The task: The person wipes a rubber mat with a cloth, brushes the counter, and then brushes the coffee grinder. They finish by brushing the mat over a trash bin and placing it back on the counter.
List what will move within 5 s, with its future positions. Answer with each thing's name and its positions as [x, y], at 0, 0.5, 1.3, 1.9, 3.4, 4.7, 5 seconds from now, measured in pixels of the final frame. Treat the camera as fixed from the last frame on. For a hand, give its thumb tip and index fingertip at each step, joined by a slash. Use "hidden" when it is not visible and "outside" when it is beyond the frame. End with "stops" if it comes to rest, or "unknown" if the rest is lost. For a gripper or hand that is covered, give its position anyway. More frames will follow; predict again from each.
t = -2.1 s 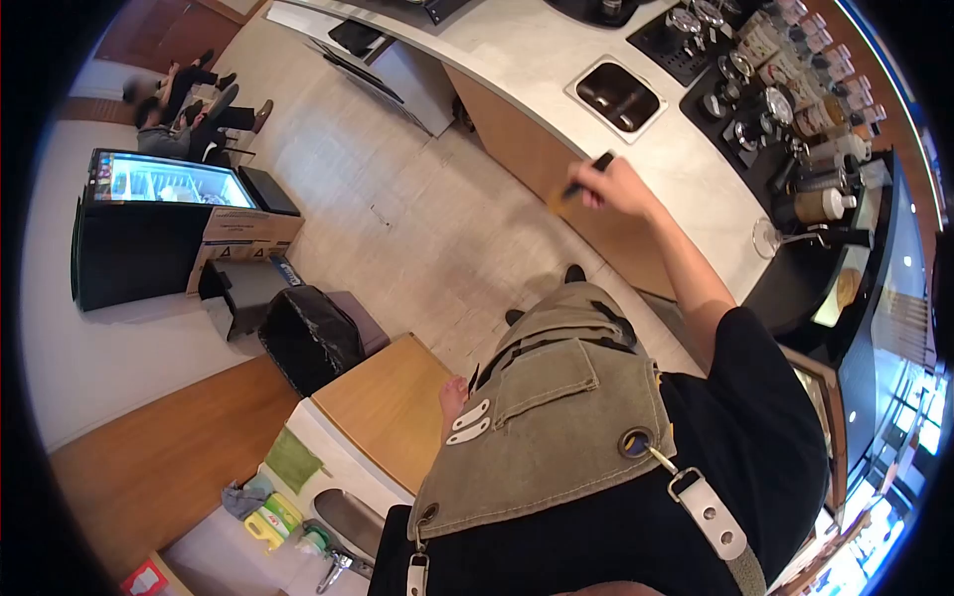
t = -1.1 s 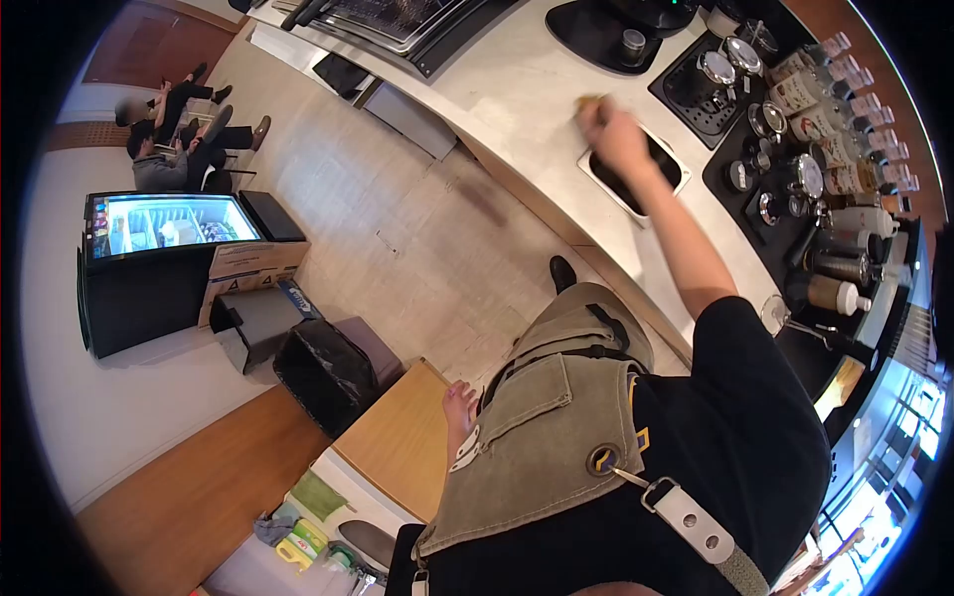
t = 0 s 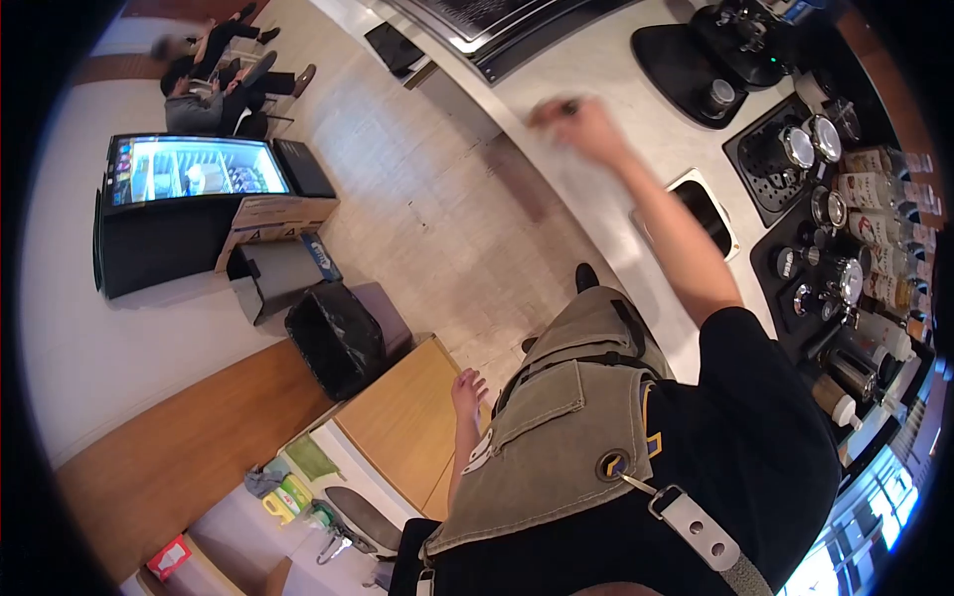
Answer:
black-handled cleaning brush: [555, 112] [574, 76] [578, 49] [610, 45] [641, 173] [752, 204] [695, 143]
left hand: [471, 373]/[472, 369] [475, 388]/[477, 385] [486, 392]/[488, 390] [481, 392]/[481, 389] [490, 363]/[489, 358] [463, 376]/[465, 372] [480, 360]/[481, 355]
right hand: [544, 110]/[540, 118] [561, 73]/[557, 76] [569, 43]/[574, 36] [591, 41]/[594, 43] [632, 173]/[630, 178] [747, 192]/[737, 215] [679, 135]/[677, 158]

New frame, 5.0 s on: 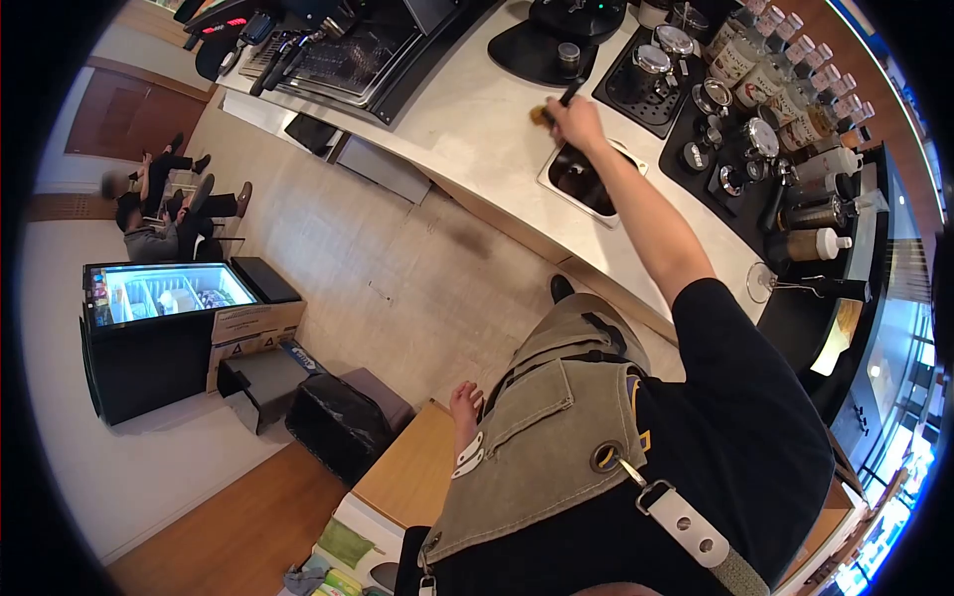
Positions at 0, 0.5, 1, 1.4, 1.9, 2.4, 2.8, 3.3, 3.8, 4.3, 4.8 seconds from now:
black-handled cleaning brush: [562, 100] [599, 145] [613, 290] [614, 333] [581, 356] [546, 352] [427, 387] [436, 386] [683, 254] [582, 266] [717, 275]
left hand: [469, 384]/[470, 381] [471, 399]/[472, 395] [459, 423]/[458, 419] [463, 438]/[465, 436] [462, 441]/[463, 439] [448, 411]/[460, 401] [407, 419]/[418, 385] [342, 447]/[345, 386] [454, 430]/[459, 433] [457, 320]/[459, 316] [563, 82]/[562, 53]
right hand: [545, 99]/[555, 120] [584, 139]/[586, 152] [596, 290]/[605, 294] [615, 318]/[622, 325] [589, 345]/[598, 347] [548, 349]/[558, 347] [415, 399]/[433, 400] [417, 379]/[436, 381] [678, 248]/[673, 240] [579, 269]/[579, 263] [716, 281]/[719, 274]

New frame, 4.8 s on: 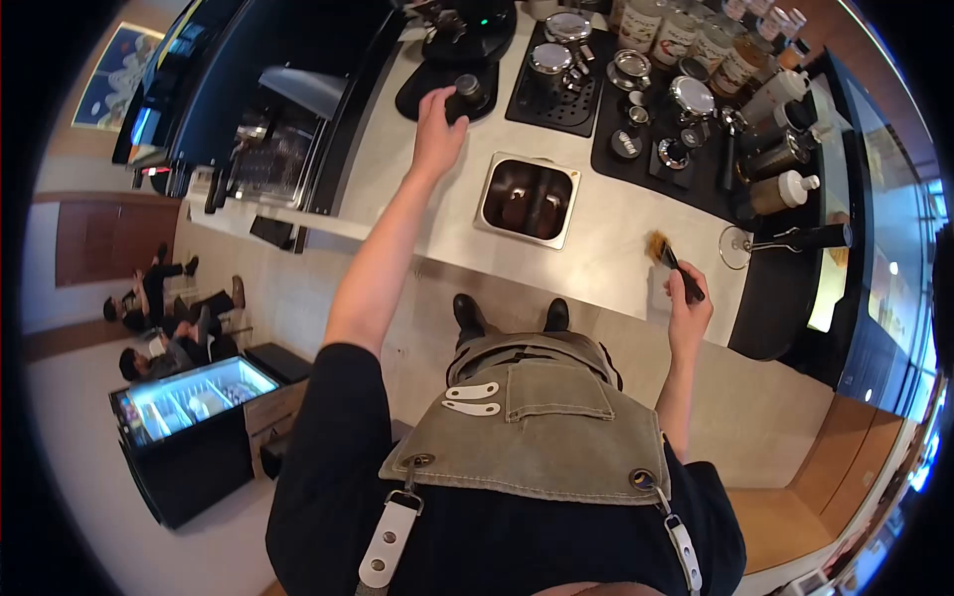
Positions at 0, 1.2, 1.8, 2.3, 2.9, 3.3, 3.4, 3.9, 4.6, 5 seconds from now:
black-handled cleaning brush: [675, 267] [655, 283] [673, 266] [676, 264] [677, 264] [676, 263] [677, 263] [685, 282] [488, 193] [423, 40]
small metal dosing cup: [465, 94] [536, 190] [539, 180] [565, 101] [610, 98] [615, 106] stops
left hand: [464, 123]/[452, 95] [542, 206]/[550, 160] [556, 197]/[550, 157] [555, 97]/[562, 103] [621, 122]/[613, 85] [596, 125]/[591, 88] [578, 125]/[571, 97] [456, 167]/[457, 172] [390, 165]/[395, 166] [272, 180]/[277, 178]
right hand: [675, 274]/[678, 263] [653, 295]/[659, 288] [673, 281]/[675, 272] [677, 277]/[678, 270] [676, 278]/[679, 270] [675, 277]/[679, 269] [675, 276]/[680, 269] [692, 280]/[694, 277] [493, 185]/[490, 180] [426, 34]/[426, 32]

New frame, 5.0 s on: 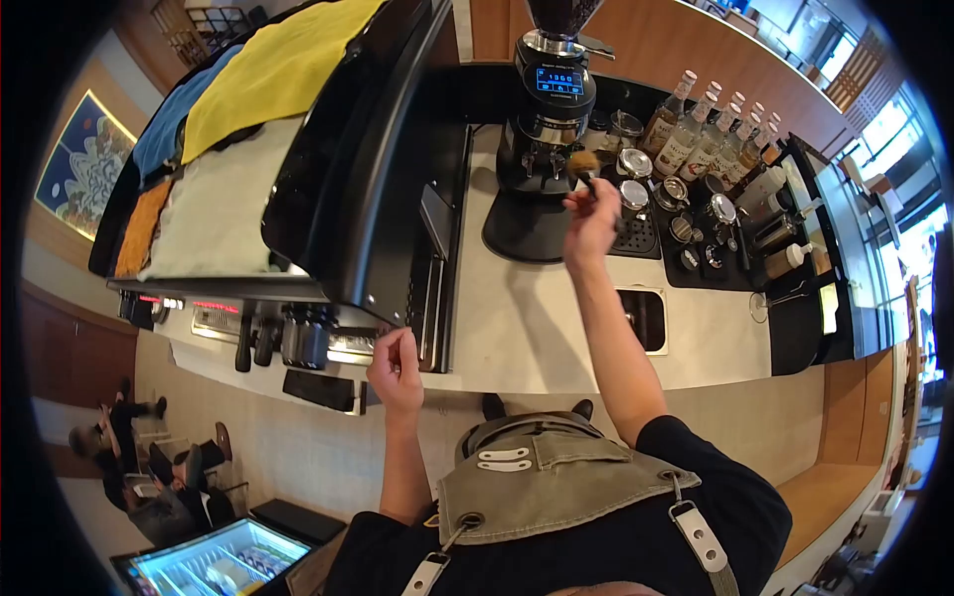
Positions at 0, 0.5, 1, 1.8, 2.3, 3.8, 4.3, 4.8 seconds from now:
black-handled cleaning brush: [595, 186] [531, 172] [507, 177] [523, 170] [596, 168] [576, 178] [559, 174] [548, 171]
right hand: [603, 182]/[593, 177] [501, 168]/[523, 170] [469, 174]/[504, 171] [502, 164]/[518, 174] [601, 156]/[587, 165] [564, 164]/[562, 169] [551, 163]/[551, 169] [541, 163]/[544, 170]

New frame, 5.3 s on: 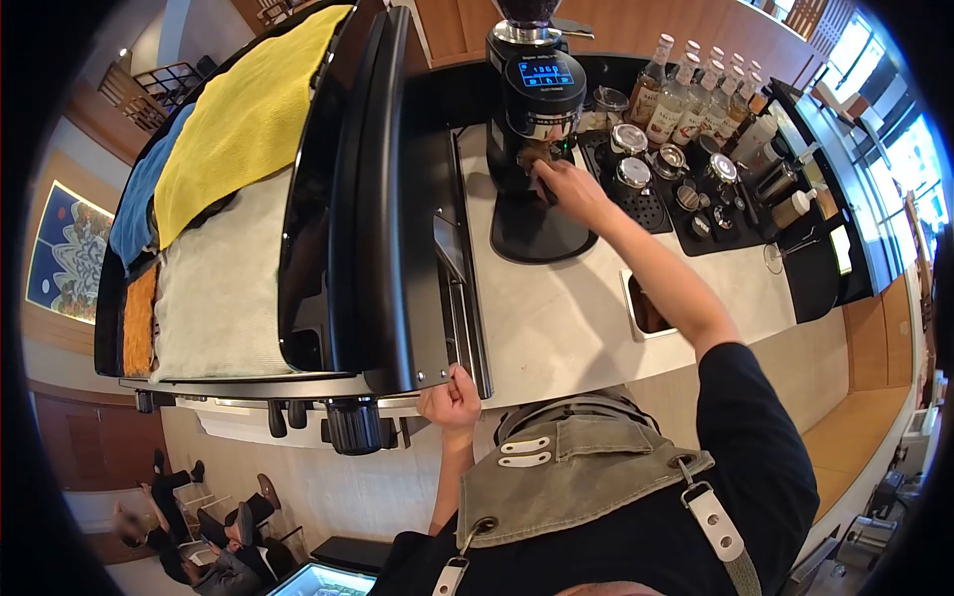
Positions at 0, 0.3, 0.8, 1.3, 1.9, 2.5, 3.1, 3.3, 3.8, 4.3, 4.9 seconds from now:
black-handled cleaning brush: [541, 176] [537, 167] [541, 166] [573, 157] [582, 175] [543, 171] [550, 166] [537, 183] [554, 164] [584, 167] [586, 161]
right hand: [545, 185]/[538, 167] [555, 184]/[549, 163] [548, 181]/[546, 159] [564, 164]/[574, 155] [569, 172]/[576, 169] [536, 171]/[546, 173] [546, 156]/[537, 166] [544, 167]/[540, 178] [552, 181]/[552, 164] [578, 173]/[586, 171] [584, 155]/[585, 152]

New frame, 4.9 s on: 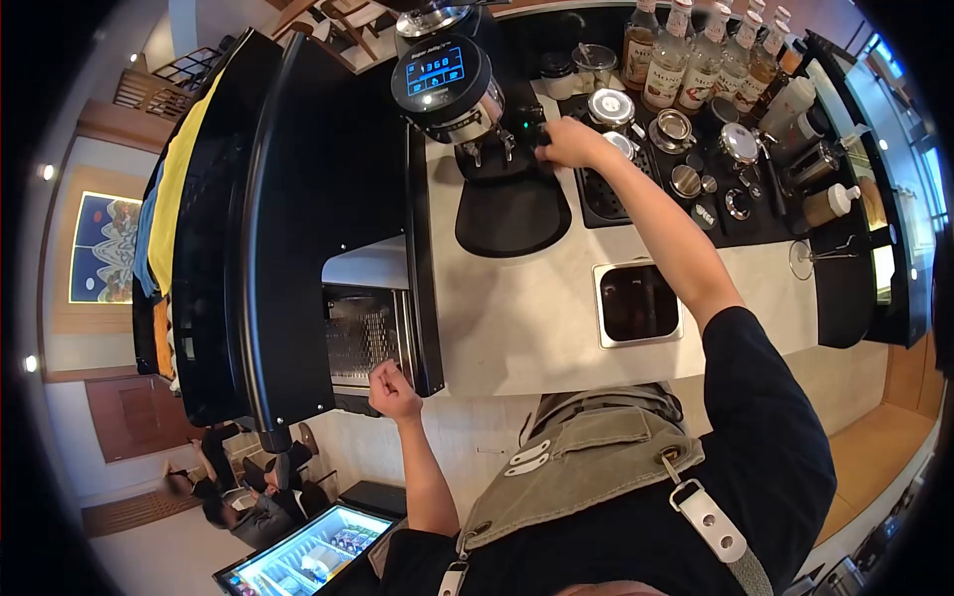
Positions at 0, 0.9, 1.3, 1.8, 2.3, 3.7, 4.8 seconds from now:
black-handled cleaning brush: [543, 145] [568, 49] [549, 58] [462, 1] [326, 37] [392, 52] [470, 188]
right hand: [537, 140]/[544, 133] [558, 57]/[554, 66] [550, 59]/[546, 69] [448, 3]/[473, 2] [319, 62]/[347, 31] [367, 53]/[406, 48] [460, 195]/[462, 179]

